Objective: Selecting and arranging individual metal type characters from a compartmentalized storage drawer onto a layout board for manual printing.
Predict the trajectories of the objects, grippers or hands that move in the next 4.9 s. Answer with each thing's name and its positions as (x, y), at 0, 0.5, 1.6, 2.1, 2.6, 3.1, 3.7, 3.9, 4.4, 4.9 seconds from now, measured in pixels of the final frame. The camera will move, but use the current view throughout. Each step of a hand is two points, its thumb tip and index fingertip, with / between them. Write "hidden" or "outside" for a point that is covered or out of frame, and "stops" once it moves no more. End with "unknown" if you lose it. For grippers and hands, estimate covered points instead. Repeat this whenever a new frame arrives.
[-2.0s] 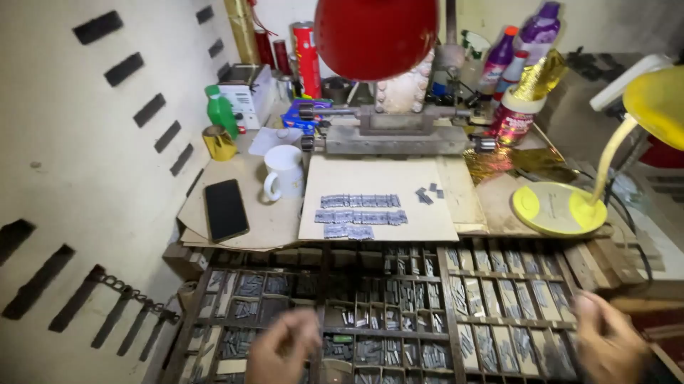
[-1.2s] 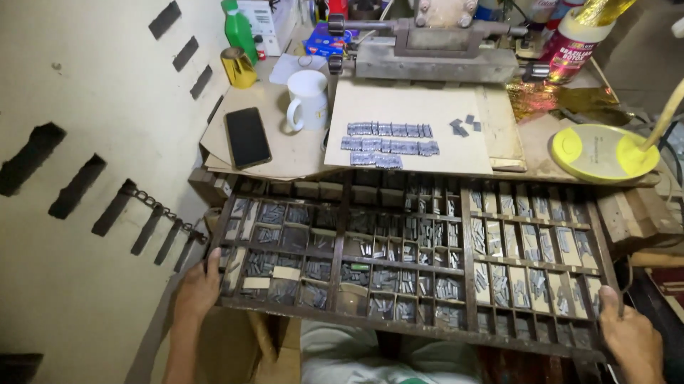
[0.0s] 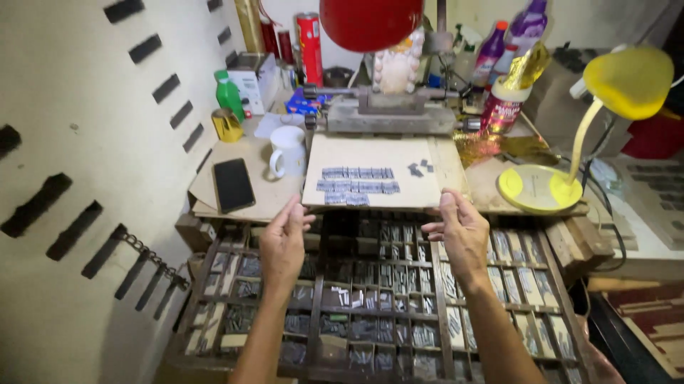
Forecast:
cream layout board with rows of type: (373, 171) (390, 168) (398, 167) stops
small bunch of metal type: (360, 199) (360, 199) (360, 199) (360, 199) (360, 199) (369, 179) (379, 178) (376, 181) (366, 316) (367, 329)
left hand: (297, 209)/(296, 197) (324, 203)/(318, 188) (335, 205)/(327, 187) (360, 213)/(360, 187) (375, 207)/(362, 191) (368, 200)/(364, 189) (360, 215)/(347, 185) (364, 236)/(363, 214) (374, 337)/(376, 323) (378, 349)/(379, 333)
right hand: (449, 194)/(446, 190) (454, 194)/(454, 188) (456, 200)/(462, 193) (385, 208)/(392, 186) (389, 208)/(393, 188) (379, 203)/(382, 190) (389, 201)/(390, 184) (392, 208)/(395, 187) (383, 346)/(383, 323) (383, 352)/(380, 333)

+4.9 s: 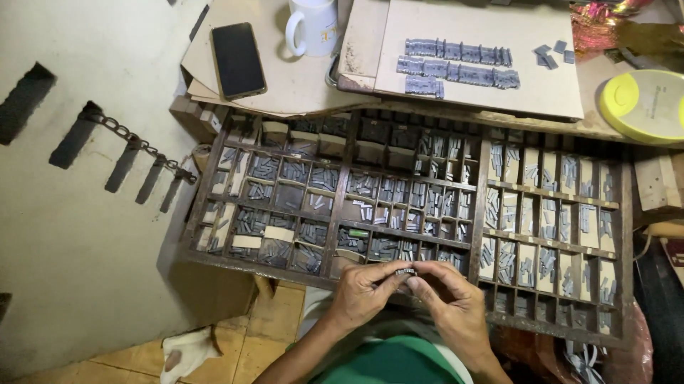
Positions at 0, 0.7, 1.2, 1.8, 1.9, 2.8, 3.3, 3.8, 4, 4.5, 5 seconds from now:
small bunch of metal type: (405, 272) (325, 249) (314, 241) (325, 250) (337, 261) (387, 263) (392, 269) (301, 257) (323, 290) (323, 271) (342, 271)
left hand: (405, 278)/(408, 262) (331, 250)/(338, 248) (319, 244)/(325, 236) (329, 258)/(332, 244) (339, 270)/(343, 256) (385, 272)/(391, 255) (394, 280)/(394, 260) (312, 263)/(314, 251) (332, 296)/(331, 278) (329, 278)/(330, 262) (344, 282)/(344, 261)
right hand: (412, 285)/(410, 263) (368, 216)/(364, 216) (323, 172)/(327, 143) (350, 206)/(360, 176) (355, 210)/(359, 191) (436, 256)/(430, 243) (400, 275)/(395, 267) (353, 276)/(354, 267) (329, 265)/(322, 255) (312, 231)/(302, 226) (350, 279)/(341, 267)

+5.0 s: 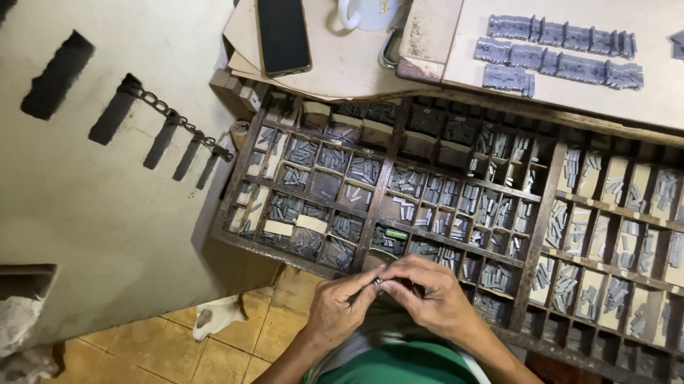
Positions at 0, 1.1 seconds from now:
small bunch of metal type: (378, 282) (366, 268)
left hand: (378, 288)/(380, 267) (368, 272)/(370, 255)
right hand: (386, 290)/(378, 276) (309, 139)/(308, 135)

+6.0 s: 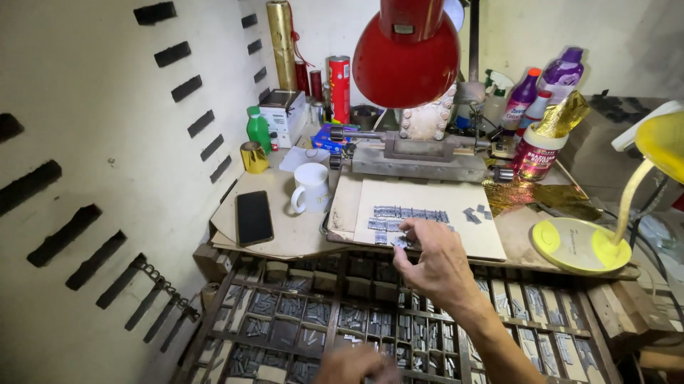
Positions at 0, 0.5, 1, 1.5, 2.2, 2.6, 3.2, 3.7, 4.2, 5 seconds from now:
small bunch of metal type: (400, 242) (406, 367) outside outside outside outside outside outside outside outside
left hand: (403, 369)/(392, 376) (393, 378)/(400, 365) outside outside outside outside outside outside outside outside
right hand: (399, 249)/(400, 234) (401, 380)/(399, 359) outside outside (254, 340)/(252, 338) (241, 319)/(229, 319) (328, 362)/(334, 327) outside/(381, 382) outside outside

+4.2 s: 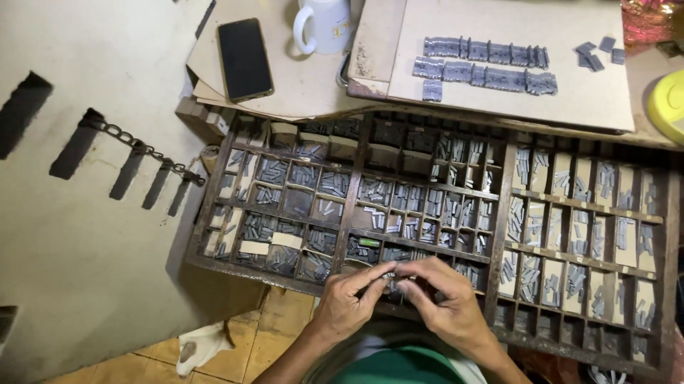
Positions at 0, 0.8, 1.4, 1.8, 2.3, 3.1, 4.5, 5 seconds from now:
small bunch of metal type: (389, 275) (316, 265) (353, 275) (367, 280) (359, 267) hidden hidden hidden
small bunch of metal type: (432, 91) (432, 91) (432, 91) (432, 91) (432, 91) (432, 91) (413, 279) (413, 285)
left hand: (386, 282)/(392, 261) (320, 271)/(324, 253) (348, 283)/(351, 261) (364, 289)/(366, 264) (360, 276)/(359, 261) (360, 277)/(361, 263) (408, 284)/(412, 264) (415, 293)/(416, 272)
right hand: (401, 289)/(397, 267) (362, 289)/(359, 273) (364, 284)/(357, 267) (372, 284)/(367, 280) (428, 167)/(426, 164) (424, 209)/(419, 197) (415, 291)/(414, 275) (418, 292)/(412, 279)

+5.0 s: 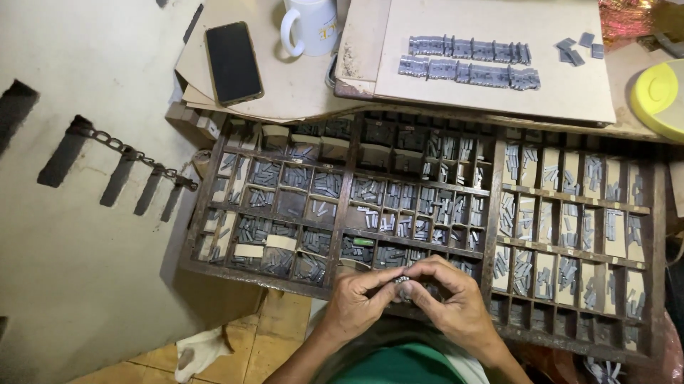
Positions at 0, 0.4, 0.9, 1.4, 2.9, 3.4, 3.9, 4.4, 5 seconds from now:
small bunch of metal type: (402, 279) (380, 274) (378, 272) (387, 276) (365, 336) (381, 293) hidden hidden hidden
left hand: (404, 288)/(405, 267) (387, 280)/(391, 271) (385, 280)/(389, 270) (387, 282)/(394, 268) (397, 333)/(401, 317) (385, 300)/(389, 278) (308, 253)/(316, 240) (234, 249)/(222, 238) (219, 235)/(203, 227)
right hand: (407, 287)/(401, 274) (445, 257)/(440, 253) (435, 257)/(435, 249) (440, 242)/(444, 232) (343, 239)/(334, 236) (406, 252)/(400, 242) (447, 292)/(447, 281) (439, 290)/(435, 277) (564, 94)/(562, 78)

